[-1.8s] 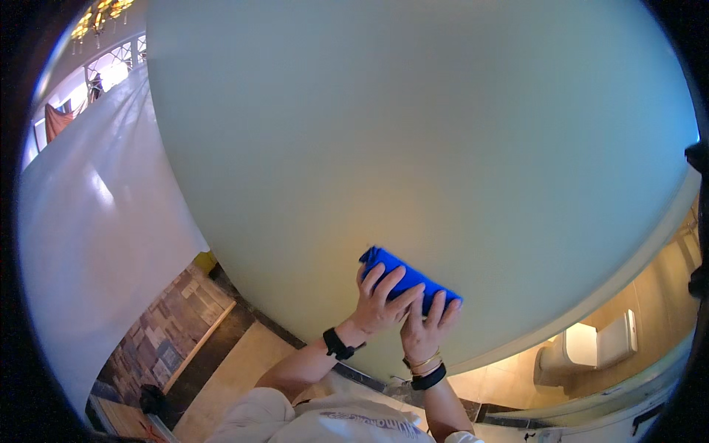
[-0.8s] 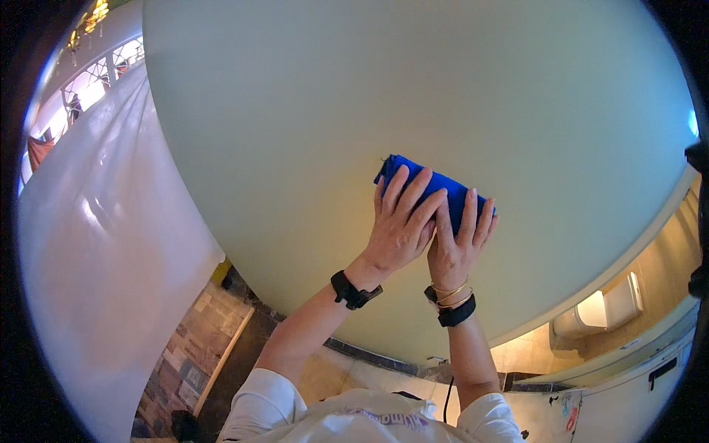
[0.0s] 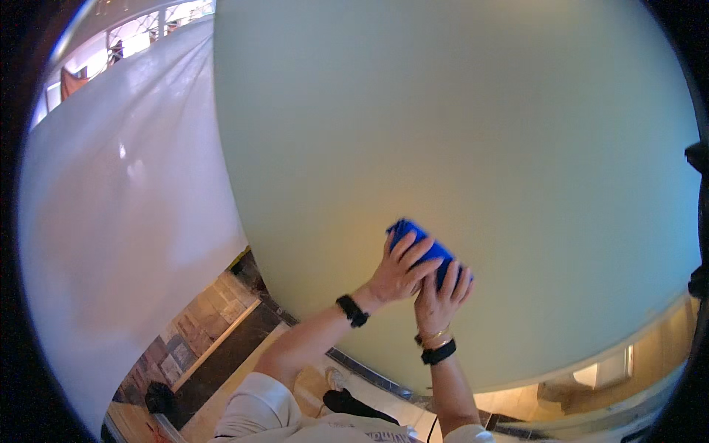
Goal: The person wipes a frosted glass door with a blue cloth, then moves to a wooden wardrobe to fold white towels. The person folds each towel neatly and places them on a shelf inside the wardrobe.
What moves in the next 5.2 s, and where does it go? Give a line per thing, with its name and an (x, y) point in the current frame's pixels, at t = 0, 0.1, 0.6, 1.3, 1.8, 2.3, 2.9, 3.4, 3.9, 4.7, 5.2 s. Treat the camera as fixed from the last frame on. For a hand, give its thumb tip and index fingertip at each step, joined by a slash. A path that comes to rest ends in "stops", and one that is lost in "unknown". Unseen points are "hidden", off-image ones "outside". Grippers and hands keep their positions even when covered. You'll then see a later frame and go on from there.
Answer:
blue cloth: (428, 251) (401, 269) (393, 197) (295, 163) (254, 138) (250, 133) (261, 155) (278, 207) (302, 217) (366, 243) (323, 248)
left hand: (430, 274)/(439, 260) (402, 287)/(407, 275) (402, 227)/(410, 212) (304, 179)/(295, 162) (262, 143)/(250, 131) (255, 141)/(242, 125) (266, 166)/(254, 147) (284, 219)/(271, 201) (301, 229)/(298, 215) (353, 252)/(371, 248) (315, 249)/(326, 250)
right hand: (429, 279)/(430, 262) (402, 296)/(401, 282) (395, 237)/(397, 217) (294, 194)/(290, 176) (253, 163)/(250, 145) (249, 154)/(244, 138) (262, 178)/(256, 157) (281, 229)/(276, 211) (301, 239)/(297, 222) (356, 254)/(367, 243) (314, 262)/(321, 249)

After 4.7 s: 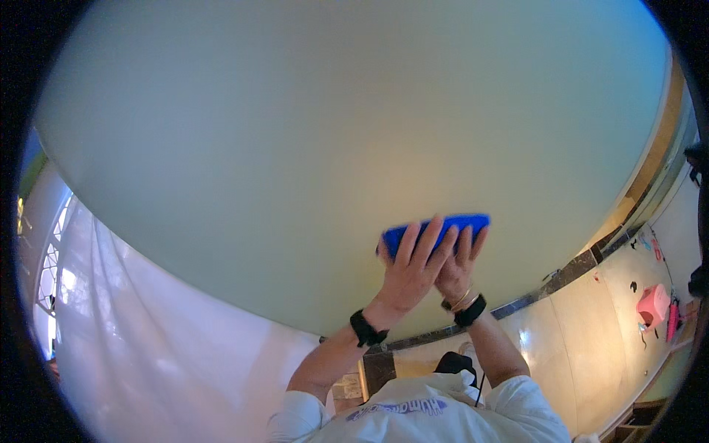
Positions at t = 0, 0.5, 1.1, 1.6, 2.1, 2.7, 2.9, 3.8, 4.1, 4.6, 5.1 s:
blue cloth: (434, 234) (392, 280) (291, 300) (200, 258) (164, 219) (219, 204) (314, 248) (460, 163) (475, 212) (488, 180) (494, 201)
left hand: (433, 254)/(450, 234) (387, 289)/(400, 279) (299, 304)/(275, 299) (210, 263)/(182, 254) (176, 225)/(144, 213) (238, 217)/(203, 201) (319, 261)/(304, 244) (480, 258)/(458, 179) (479, 286)/(465, 233) (488, 272)/(468, 203) (491, 286)/(481, 227)
right hand: (431, 252)/(436, 234) (394, 299)/(391, 283) (310, 317)/(289, 306) (226, 283)/(201, 267) (186, 248)/(158, 226) (254, 245)/(226, 218) (337, 274)/(317, 257) (451, 197)/(487, 158) (464, 225)/(497, 200) (469, 200)/(505, 161) (474, 214)/(516, 179)

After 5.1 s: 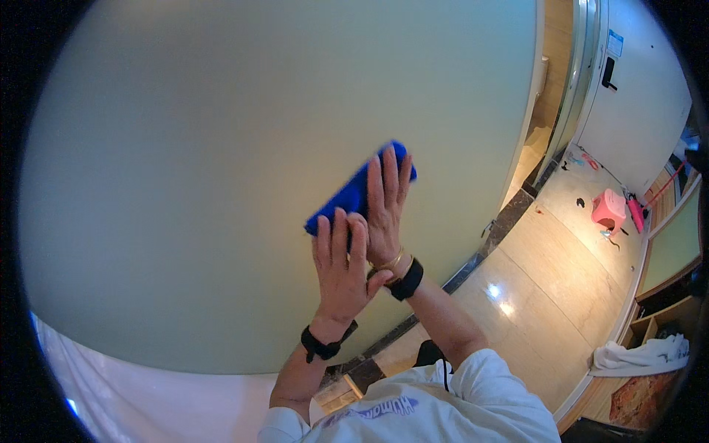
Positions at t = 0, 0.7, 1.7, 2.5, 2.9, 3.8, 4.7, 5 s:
blue cloth: (360, 190) (383, 145) (473, 123) (513, 102) (515, 100) (499, 146) (501, 167) (500, 162)
left hand: (393, 272)/(357, 220) (426, 238)/(383, 178) (491, 176)/(483, 149) (516, 142)/(516, 124) (507, 135)/(518, 119) (490, 182)/(500, 167) (496, 206)/(502, 192) (497, 201)/(499, 189)
right hand: (343, 210)/(373, 160) (361, 166)/(397, 106) (469, 135)/(482, 101) (512, 105)/(522, 85) (513, 104)/(522, 85) (496, 150)/(506, 130) (499, 168)/(513, 156) (495, 166)/(511, 149)

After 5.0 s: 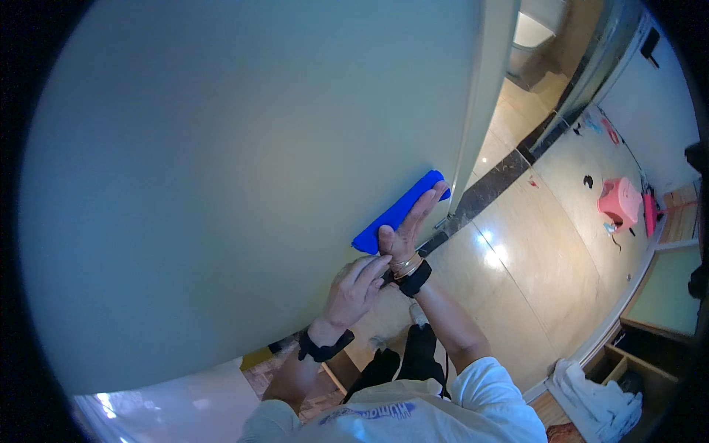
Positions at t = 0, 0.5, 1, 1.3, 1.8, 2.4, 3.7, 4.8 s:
blue cloth: (401, 213) (292, 228) (188, 254) (235, 281) (147, 299) (206, 296) (182, 338) (185, 324)
left hand: (380, 281)/(388, 260) (326, 312)/(289, 284) (259, 329)/(209, 300) (259, 315)/(221, 308) (176, 321)/(136, 333) (210, 315)/(184, 315) (198, 343)/(176, 350) (190, 325)/(174, 328)
right hand: (379, 230)/(430, 187) (258, 278)/(300, 194) (192, 305)/(169, 232) (244, 286)/(229, 285) (171, 301)/(158, 305) (239, 293)/(214, 303) (200, 346)/(180, 351) (210, 327)/(182, 333)

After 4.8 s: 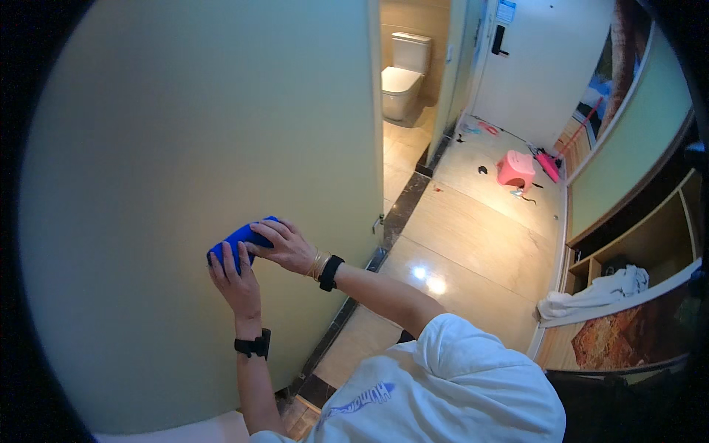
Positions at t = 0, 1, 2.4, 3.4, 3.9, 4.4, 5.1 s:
blue cloth: (243, 244) (376, 182) (537, 249) (631, 299) (688, 290) (685, 298) (690, 295)
left hand: (240, 255)/(236, 240) (361, 195)/(361, 172) (539, 241)/(536, 246) (627, 292)/(633, 281) (686, 284)/(691, 279) (686, 291)/(691, 285) (686, 291)/(695, 280)
right hand: (261, 250)/(242, 246) (393, 189)/(382, 167) (540, 269)/(547, 251) (629, 313)/(636, 302) (679, 303)/(685, 293) (677, 305)/(681, 300) (685, 300)/(688, 297)

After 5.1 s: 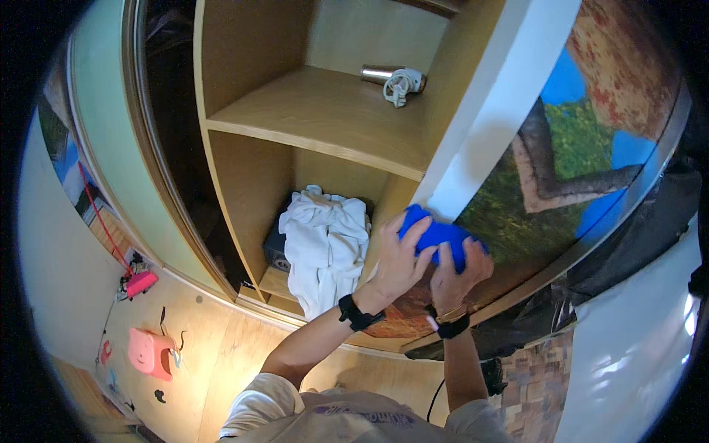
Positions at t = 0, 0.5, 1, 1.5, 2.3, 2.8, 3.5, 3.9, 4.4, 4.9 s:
blue cloth: (442, 238) (459, 242) (471, 263) (523, 257) (411, 246) (421, 240) (392, 160) (396, 150) (363, 137) (285, 117)
left hand: (425, 246)/(424, 219) (437, 249)/(451, 233) (448, 269)/(465, 254) (501, 268)/(519, 254) (384, 243)/(395, 223) (405, 224)/(419, 212) (373, 154)/(385, 134) (374, 154)/(386, 138) (339, 143)/(345, 130) (265, 127)/(267, 114)
right hand: (438, 251)/(439, 241) (444, 256)/(456, 240) (452, 271)/(464, 260) (505, 268)/(514, 258) (403, 267)/(399, 260) (402, 265)/(397, 252) (385, 203)/(392, 172) (385, 159)/(398, 142) (347, 146)/(358, 129) (274, 130)/(282, 117)

